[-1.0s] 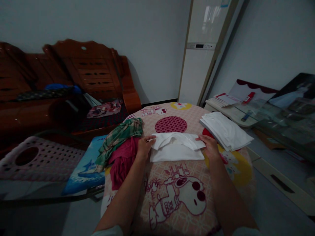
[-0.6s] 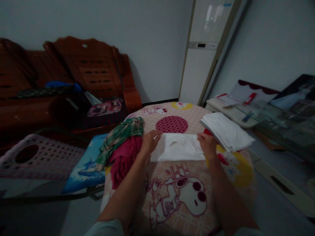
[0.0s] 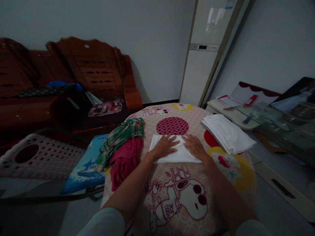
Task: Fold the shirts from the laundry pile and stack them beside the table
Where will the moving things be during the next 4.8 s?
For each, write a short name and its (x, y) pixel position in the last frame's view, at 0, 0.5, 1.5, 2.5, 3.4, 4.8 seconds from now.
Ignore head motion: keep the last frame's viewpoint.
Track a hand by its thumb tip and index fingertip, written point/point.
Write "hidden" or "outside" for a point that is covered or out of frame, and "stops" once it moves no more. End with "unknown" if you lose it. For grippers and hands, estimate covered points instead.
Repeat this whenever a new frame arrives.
white shirt: (176, 149) (176, 149) (178, 148) (233, 131) (231, 133) (231, 133)
left hand: (176, 149)/(179, 141) (156, 137)/(156, 133) (158, 141)/(157, 140) (211, 126)/(212, 117) (182, 157)/(183, 149) unknown
right hand: (185, 144)/(182, 136) (195, 139)/(195, 134) (196, 143)/(196, 141) (244, 143)/(247, 143) (189, 145)/(188, 147) (186, 162)/(184, 160)

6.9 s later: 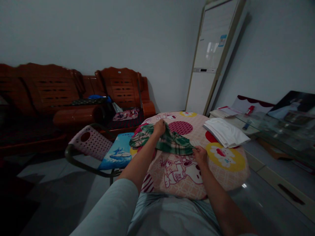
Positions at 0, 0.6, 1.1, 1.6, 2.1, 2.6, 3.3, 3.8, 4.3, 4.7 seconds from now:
green plaid shirt: (166, 141) (178, 141) (175, 143) (173, 151) (175, 155) (181, 157) (188, 139) (187, 148) (186, 150) (186, 146)
left hand: (164, 124)/(166, 123) (163, 121)/(162, 126) (168, 144)/(163, 141) (167, 141)/(164, 142) (172, 141)/(170, 141) (184, 139)/(182, 138) (166, 116)/(168, 118) (166, 131)/(164, 131) (155, 131)/(155, 129) (152, 124)/(153, 122)
right hand: (193, 148)/(193, 149) (197, 146)/(197, 153) (187, 148)/(188, 146) (174, 160)/(178, 164) (177, 145)/(176, 143) (186, 138)/(183, 141) (206, 128)/(206, 122) (206, 136)/(204, 129) (212, 143)/(210, 139) (217, 131)/(217, 125)

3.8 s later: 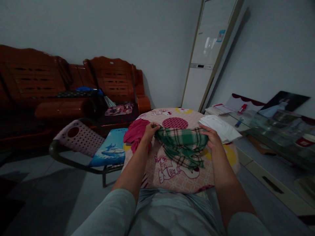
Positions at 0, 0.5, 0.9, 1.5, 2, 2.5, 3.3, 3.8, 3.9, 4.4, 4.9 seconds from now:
green plaid shirt: (182, 144) (180, 146) (181, 142) (182, 136) (179, 132) (181, 134) stops
left hand: (161, 127)/(158, 127) (149, 127)/(149, 124) (146, 120)/(147, 117) (136, 105)/(137, 101) (147, 101)/(148, 96) (159, 135)/(161, 133) (168, 151)/(171, 148) (164, 149)/(168, 146) (166, 152)/(172, 149) (170, 154)/(173, 154) (171, 160)/(172, 161)
right hand: (201, 132)/(199, 125) (206, 140)/(204, 135) (211, 128)/(212, 122) (227, 122)/(226, 113) (210, 110)/(209, 102) (207, 141)/(205, 138) (206, 150)/(208, 151) (210, 146)/(210, 144) (217, 142)/(219, 140) (202, 147)/(200, 145) (187, 159)/(186, 160)

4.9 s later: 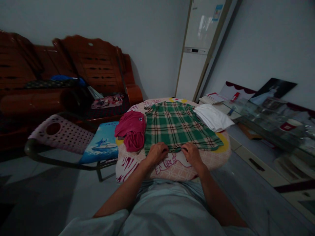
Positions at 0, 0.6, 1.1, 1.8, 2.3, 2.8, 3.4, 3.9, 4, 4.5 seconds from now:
green plaid shirt: (176, 126) (176, 126) (176, 129) (177, 131) (178, 130) (177, 131) (177, 131) (176, 131) (177, 131) (175, 136)
left hand: (167, 152)/(168, 152) (166, 153)/(166, 156) (163, 154)/(160, 157) (166, 152)/(168, 154) (162, 150)/(163, 151) (143, 144)/(142, 144) (144, 149)/(145, 140) (150, 126)/(150, 125) (153, 121)/(154, 119) (151, 117)/(152, 114)
right hand: (183, 150)/(181, 150) (195, 150)/(191, 151) (197, 154)/(193, 156) (199, 149)/(196, 150) (199, 153)/(197, 155) (188, 141)/(185, 136) (187, 142)/(185, 138) (187, 140)/(185, 136) (186, 138)/(184, 133) (174, 124)/(174, 118)

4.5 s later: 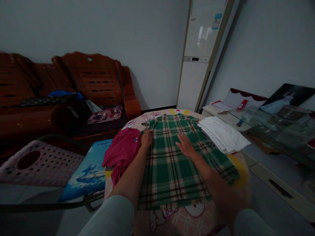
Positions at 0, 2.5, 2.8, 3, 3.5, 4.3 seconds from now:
green plaid shirt: (178, 157) (188, 156) (189, 155) stops
left hand: (149, 135)/(151, 131) (156, 126)/(159, 125) (164, 129)/(167, 128) (166, 130)/(169, 130) (170, 131)/(173, 128) (172, 140)/(172, 134)
right hand: (176, 143)/(176, 136) (174, 188)/(169, 184) (185, 190)/(176, 180) (189, 189)/(180, 178) (191, 190)/(181, 177) (185, 188)/(178, 179)

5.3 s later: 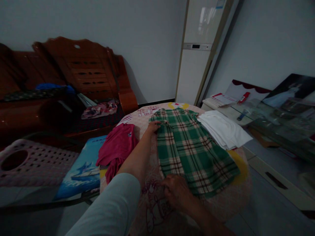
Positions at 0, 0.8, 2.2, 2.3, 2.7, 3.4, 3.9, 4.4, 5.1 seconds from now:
green plaid shirt: (191, 150) (180, 149) (180, 152) (179, 152) (177, 151) (177, 147) (177, 145) (177, 145) (177, 148)
right hand: (168, 190)/(162, 190) (144, 197)/(140, 197) (173, 186)/(173, 188) (172, 185)/(173, 187) (219, 158)/(215, 156) (239, 163)/(236, 161) (233, 164)/(232, 164) (235, 165)/(232, 164) (217, 158)/(217, 157)

